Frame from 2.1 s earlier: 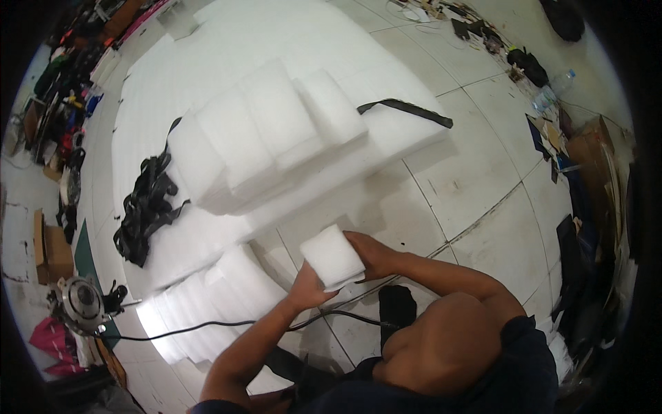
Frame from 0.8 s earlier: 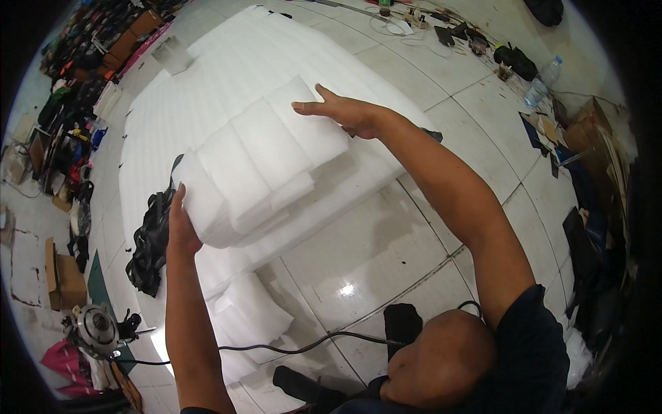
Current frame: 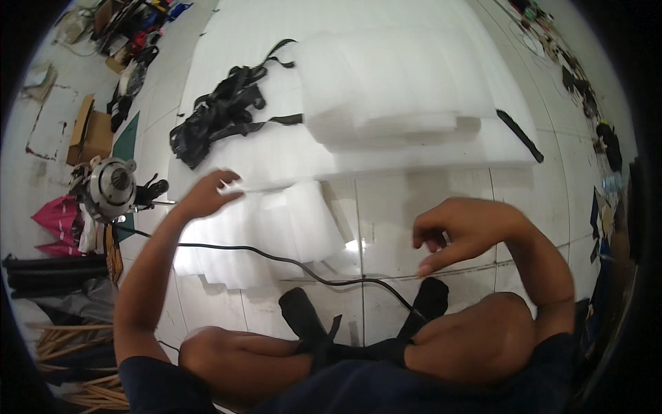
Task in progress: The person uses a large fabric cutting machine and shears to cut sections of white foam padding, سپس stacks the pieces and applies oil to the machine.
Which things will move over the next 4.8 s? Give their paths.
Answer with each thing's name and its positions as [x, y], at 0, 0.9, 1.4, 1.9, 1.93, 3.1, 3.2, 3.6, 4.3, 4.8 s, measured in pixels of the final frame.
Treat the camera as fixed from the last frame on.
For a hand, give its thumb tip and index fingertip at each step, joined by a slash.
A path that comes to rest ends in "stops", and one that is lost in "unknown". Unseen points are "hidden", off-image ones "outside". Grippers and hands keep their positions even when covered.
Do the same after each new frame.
small bunch of white foam pieces: [313, 220] [314, 220] [290, 213] [260, 226] [252, 226] [236, 213] [237, 211] [233, 211] [322, 14] [353, 29]
small bunch of white foam pieces: hidden [283, 239] [283, 239] [283, 239] [283, 239] [296, 219] [302, 218] [347, 153] [464, 26] [438, 38]
left hand: [243, 193]/[240, 180] [284, 234]/[284, 206] [273, 224]/[269, 199] [246, 245]/[240, 214] [242, 247]/[238, 212] [236, 226]/[246, 214] [237, 225]/[246, 213] [230, 227]/[240, 212] [327, 18]/[324, 41] [361, 29]/[325, 49]
right hand: [428, 270]/[429, 241] [313, 221]/[332, 216] [305, 222]/[314, 191] [277, 236]/[279, 208] [271, 237]/[274, 204] [312, 242]/[324, 211] [330, 246]/[336, 204] [419, 197]/[410, 127] [441, 14]/[428, 25] [420, 27]/[430, 34]

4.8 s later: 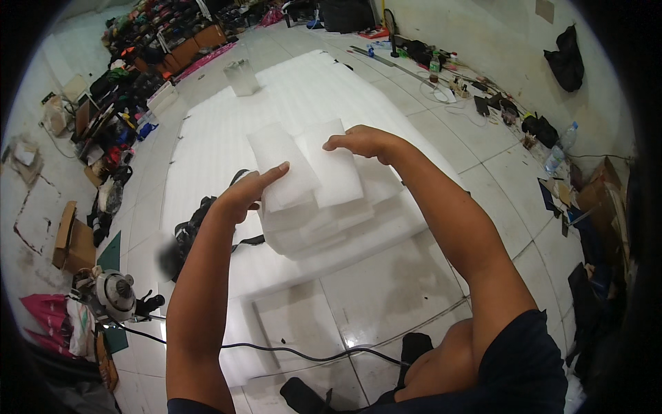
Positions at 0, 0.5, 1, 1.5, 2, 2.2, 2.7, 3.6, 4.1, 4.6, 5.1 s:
large stack of white foam pieces: [329, 207] [329, 207] [329, 207] [329, 207] [329, 207] [329, 207] [329, 207] [326, 183] [334, 187] [337, 193] [321, 174]
long tangled black fabric strip: [191, 228] [191, 228] [191, 228] [195, 238] [202, 230] [210, 235] [206, 232] [244, 239] [226, 224] [214, 223] [212, 232]
left hand: [287, 166]/[269, 181] [296, 171]/[268, 171] [281, 165]/[259, 171] [243, 235]/[235, 216] [228, 247]/[226, 238] [190, 234]/[188, 230] [185, 211]/[181, 216] [322, 166]/[273, 157] [294, 162]/[283, 147] [297, 171]/[285, 155] [304, 187]/[301, 188]
right hand: [328, 148]/[341, 145] [320, 138]/[339, 116] [358, 108]/[361, 100] [440, 192]/[442, 185] [412, 143]/[414, 145] [412, 146]/[415, 144] [410, 144]/[414, 142] [360, 156]/[360, 155] [328, 161]/[334, 160] [310, 176]/[312, 171] [307, 178]/[310, 182]

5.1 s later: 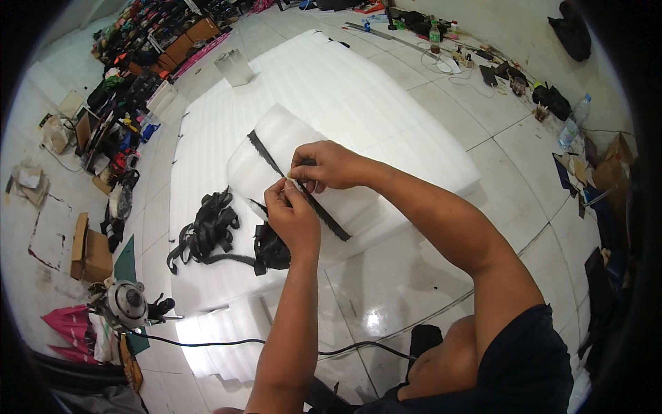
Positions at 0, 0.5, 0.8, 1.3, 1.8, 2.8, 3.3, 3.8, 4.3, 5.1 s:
large stack of white foam pieces: [305, 171] [338, 187] [338, 187] [343, 187] [336, 186] [349, 198] [358, 199] [361, 183] [357, 182] [361, 192]
long tangled black fabric strip: [217, 230] [225, 219] [226, 231] [224, 229] [214, 232] [207, 234] [205, 229] [235, 228] [229, 225] [212, 229]
left hand: [293, 184]/[291, 184] [289, 180]/[281, 166] [292, 208]/[288, 205] [301, 226]/[300, 224] [310, 233]/[316, 237] [318, 260]/[318, 266] [303, 240]/[316, 236] [291, 211]/[296, 212] [285, 207]/[289, 211] [301, 203]/[305, 205]
right hand: [294, 174]/[300, 177] [289, 163]/[293, 156] [286, 191]/[287, 185] [298, 206]/[297, 194] [322, 244]/[317, 228] [358, 239]/[362, 236] [320, 249]/[323, 241] [295, 208]/[295, 202] [298, 214]/[297, 208] [318, 204]/[322, 201]

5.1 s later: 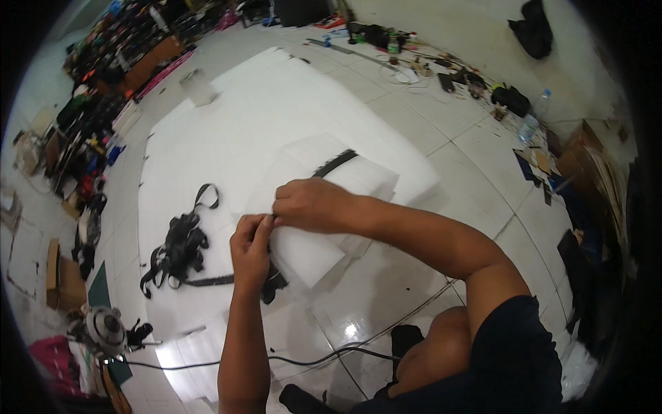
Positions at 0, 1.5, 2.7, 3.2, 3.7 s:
long tangled black fabric strip: [184, 246] [258, 253] [244, 260] [250, 261] [245, 254]
left hand: [268, 216]/[273, 218] [253, 249]/[241, 236] [222, 222]/[230, 226] [240, 238]/[242, 233] [224, 231]/[231, 219]
right hand: [285, 216]/[289, 213] [269, 228]/[265, 223] [284, 293]/[285, 281] [261, 246]/[263, 236] [274, 272]/[277, 252]

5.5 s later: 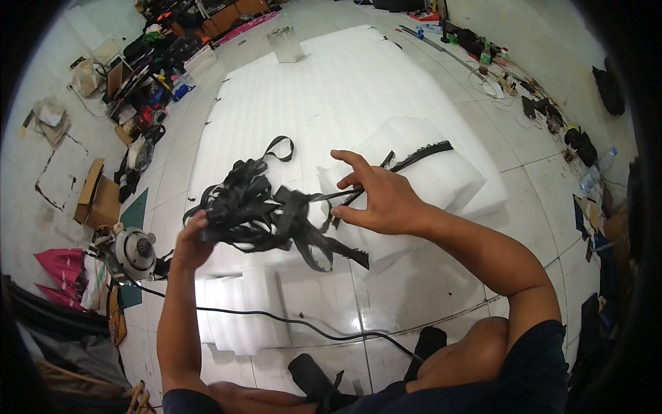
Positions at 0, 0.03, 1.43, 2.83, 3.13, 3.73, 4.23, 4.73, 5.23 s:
large stack of white foam pieces: [414, 178] [413, 179] [392, 199] [439, 178] [516, 180] [566, 281] [562, 282] [558, 276] hidden
long tangled black fabric strip: [253, 207] [249, 208] [237, 202] [255, 200] [255, 211] [304, 257] [315, 268] [318, 267] [293, 262]
left hand: [202, 219]/[212, 209] [195, 215]/[207, 206] [188, 177]/[202, 175] [186, 195]/[190, 196] [197, 201]/[199, 199] [262, 214]/[266, 193] [281, 235]/[289, 219] [291, 277]/[291, 261] [282, 297]/[284, 284]
right hand: [342, 208]/[338, 163] [345, 210]/[338, 166] [378, 164]/[403, 155] [501, 60]/[489, 85] [598, 81]/[589, 97] [484, 285]/[490, 270] [542, 275]/[569, 252] [547, 266]/[574, 245] [414, 227]/[407, 204]

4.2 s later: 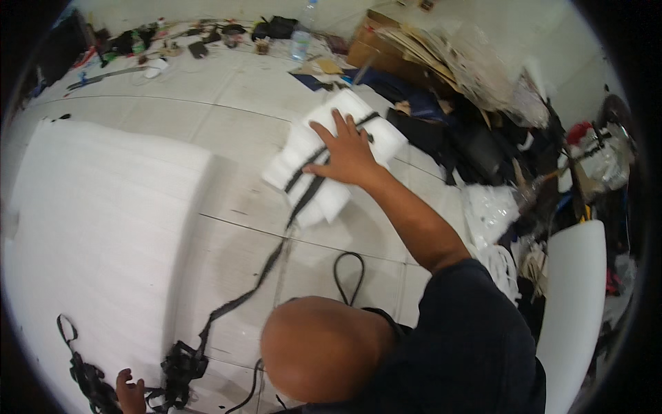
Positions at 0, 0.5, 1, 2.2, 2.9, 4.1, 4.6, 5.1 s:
large stack of white foam pieces: [333, 157] [322, 158] hidden hidden hidden hidden [352, 225] [352, 225]
long tangled black fabric strip: [178, 373] [176, 372] [163, 392] stops
left hand: [137, 385]/[125, 370] [175, 406]/[161, 397] outside [384, 411]/outside [385, 408]/[389, 408] outside unknown
right hand: [308, 172]/[316, 124] [305, 159]/[316, 114] [163, 285]/[141, 274] [138, 299]/[123, 296] [135, 286]/[120, 286] outside outside outside

